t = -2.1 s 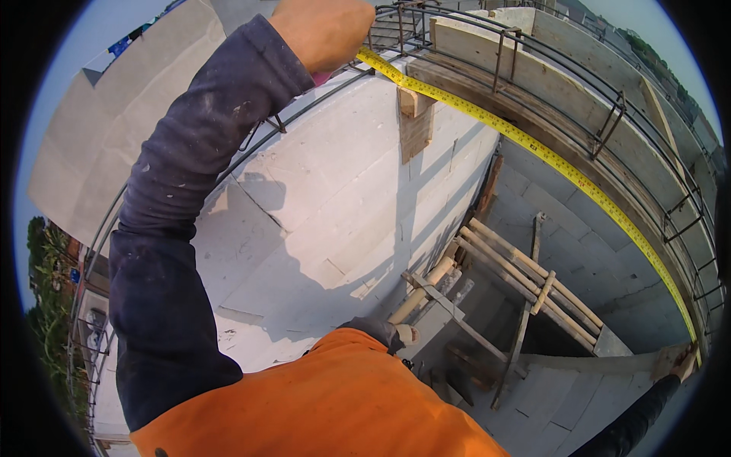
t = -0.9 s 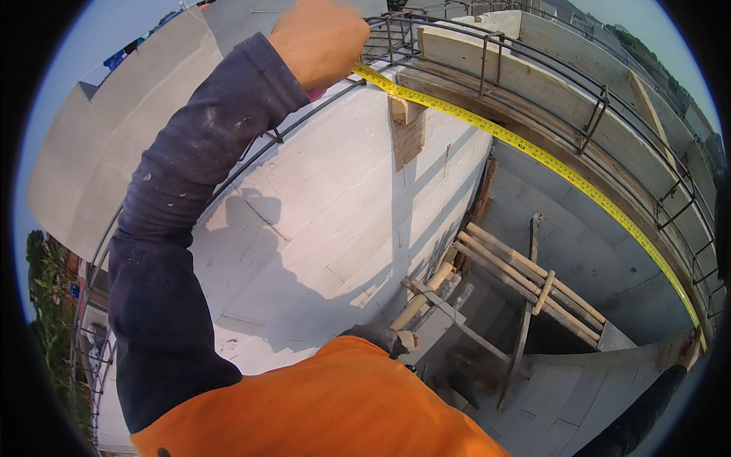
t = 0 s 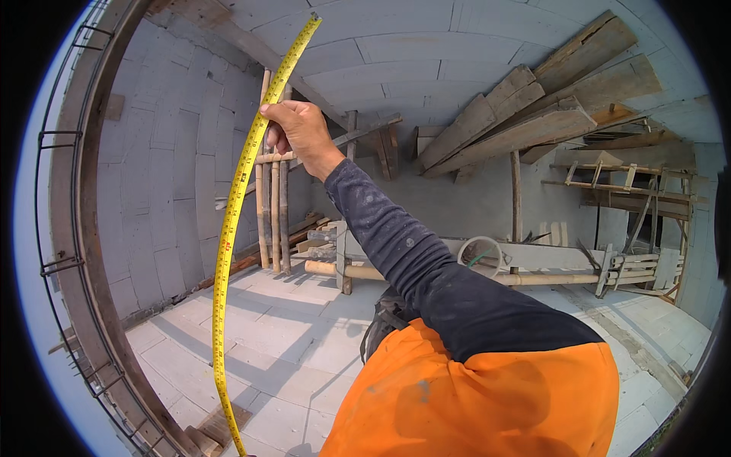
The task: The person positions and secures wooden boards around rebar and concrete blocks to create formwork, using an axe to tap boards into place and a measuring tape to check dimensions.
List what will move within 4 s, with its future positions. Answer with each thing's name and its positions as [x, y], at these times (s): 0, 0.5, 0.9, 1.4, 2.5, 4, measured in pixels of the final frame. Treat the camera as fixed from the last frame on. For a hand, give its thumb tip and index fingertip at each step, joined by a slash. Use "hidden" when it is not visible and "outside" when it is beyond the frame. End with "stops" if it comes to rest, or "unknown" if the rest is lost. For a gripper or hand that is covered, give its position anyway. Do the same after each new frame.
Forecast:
pink tape measure with yellow blade: [225, 251] [296, 400] [309, 366] [311, 363] [358, 356] [387, 333]
left hand: [251, 453]/outside [292, 370]/[296, 372] [319, 341]/[323, 344] [323, 340]/[327, 343] [374, 333]/[377, 338] [393, 326]/[390, 331]
right hand: [269, 106]/[267, 121] [421, 227]/[416, 234] [381, 293]/[380, 302] [388, 300]/[385, 304] [436, 308]/[434, 292] [473, 288]/[479, 285]

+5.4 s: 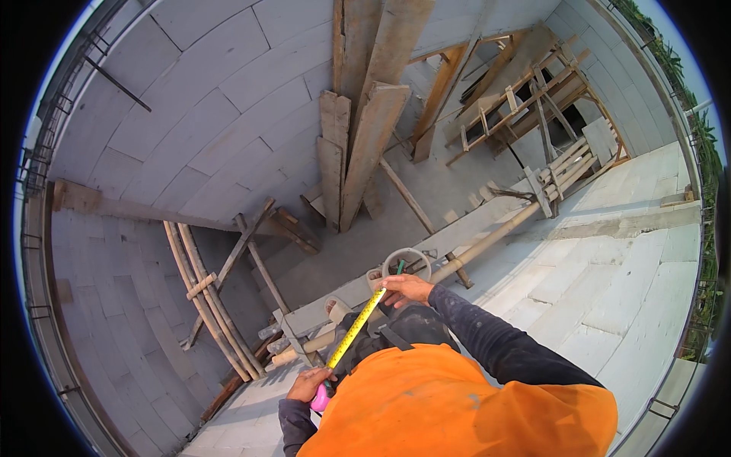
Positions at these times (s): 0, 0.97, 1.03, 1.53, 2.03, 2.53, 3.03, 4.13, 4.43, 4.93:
pink tape measure with yellow blade: [322, 395] [322, 390] [319, 389] [333, 376] [324, 374] [313, 385] [312, 385] [295, 395] [297, 394] [302, 385]
left hand: [327, 371]/[334, 378] [339, 362]/[344, 369] [334, 360]/[340, 366] [341, 342]/[350, 346] [315, 341]/[317, 329] [296, 352]/[309, 331] [296, 351]/[302, 328] [287, 365]/[303, 344] [295, 363]/[308, 349] [302, 354]/[314, 362]
right hand: [384, 282]/[377, 288] [396, 302]/[395, 301] [388, 313]/[386, 310] [345, 346]/[344, 339] [322, 339]/[328, 345] [309, 347]/[318, 345] [301, 358]/[306, 351] [309, 353]/[316, 355] [311, 352]/[318, 353] [319, 340]/[325, 342]

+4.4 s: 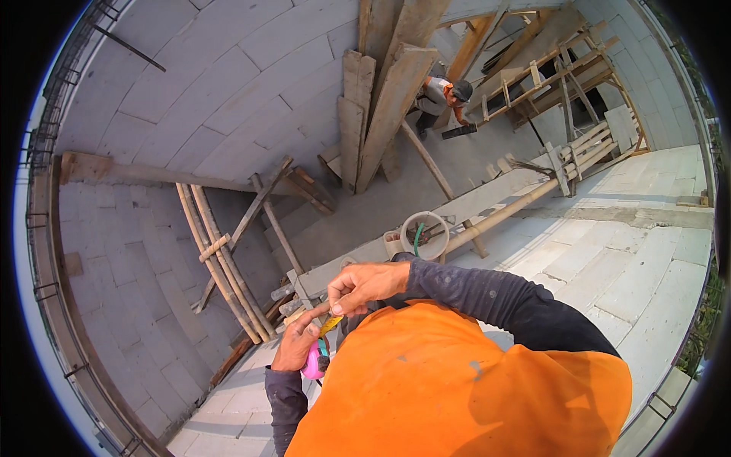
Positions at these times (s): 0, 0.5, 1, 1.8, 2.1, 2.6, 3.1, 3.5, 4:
pink tape measure with yellow blade: [316, 358] [323, 347] [334, 342] [340, 325] [355, 316] [365, 308] [354, 320] [344, 326] [352, 328]
left hand: [317, 324]/[329, 310] [323, 314]/[334, 323] [340, 309]/[342, 323] [335, 288]/[345, 306] [358, 277]/[364, 302] [366, 257]/[368, 292] [351, 274]/[368, 300] [341, 285]/[350, 312] [349, 281]/[363, 309]
right hand: [335, 312]/[341, 314] [344, 299]/[349, 302] [359, 288]/[363, 294] [395, 261]/[396, 263] [388, 279]/[388, 279] [381, 281]/[379, 279] [365, 285]/[368, 284] [364, 287]/[366, 292] [357, 304]/[361, 301]

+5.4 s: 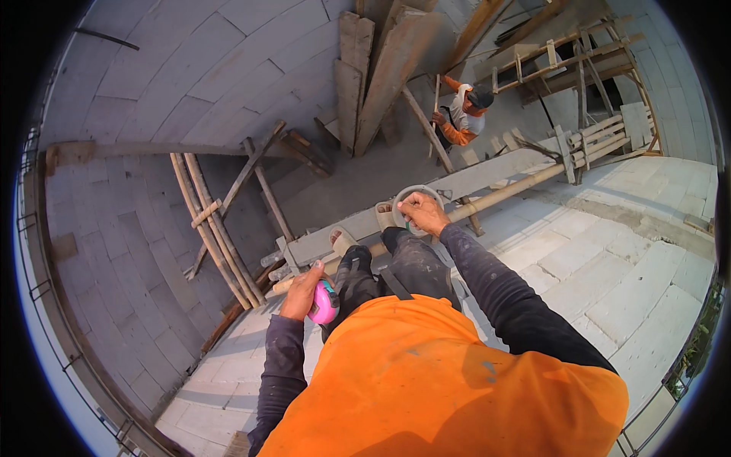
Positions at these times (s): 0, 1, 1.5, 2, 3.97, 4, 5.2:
pink tape measure with yellow blade: [323, 303] [312, 290] [303, 300] [308, 284] [310, 290] [310, 291] [322, 305]
short pale wooden board: [435, 114] [435, 114] [467, 141] [460, 143] [471, 156] [473, 154] [396, 192]
left hand: [316, 262]/[331, 286] [309, 253]/[317, 270] [299, 271]/[308, 289] [305, 257]/[312, 270] [308, 264]/[312, 274] [309, 264]/[313, 274] [311, 281]/[325, 283]
right hand: [399, 205]/[405, 208] [461, 193]/[469, 196] [473, 202]/[491, 209] [481, 216]/[495, 221] [480, 189]/[484, 196] [481, 185]/[485, 191] [415, 234]/[414, 210]

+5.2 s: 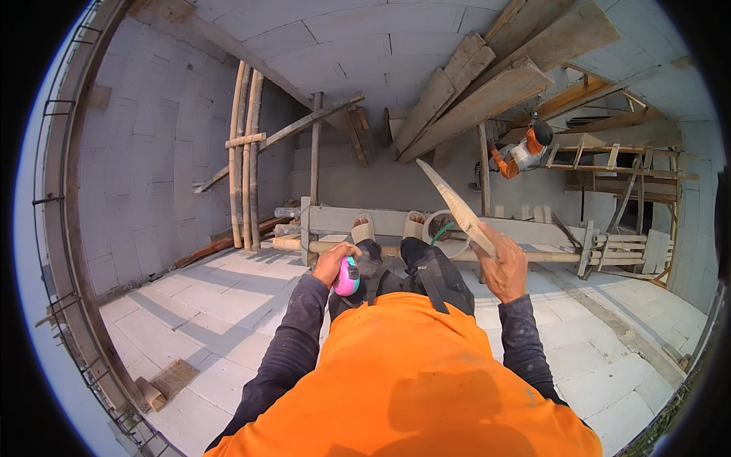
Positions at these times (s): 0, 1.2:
short pale wooden board: [457, 207] [398, 231]
left hand: [348, 248]/[358, 257] [331, 240]/[346, 247]
right hand: [478, 247]/[486, 226] [409, 248]/[410, 226]

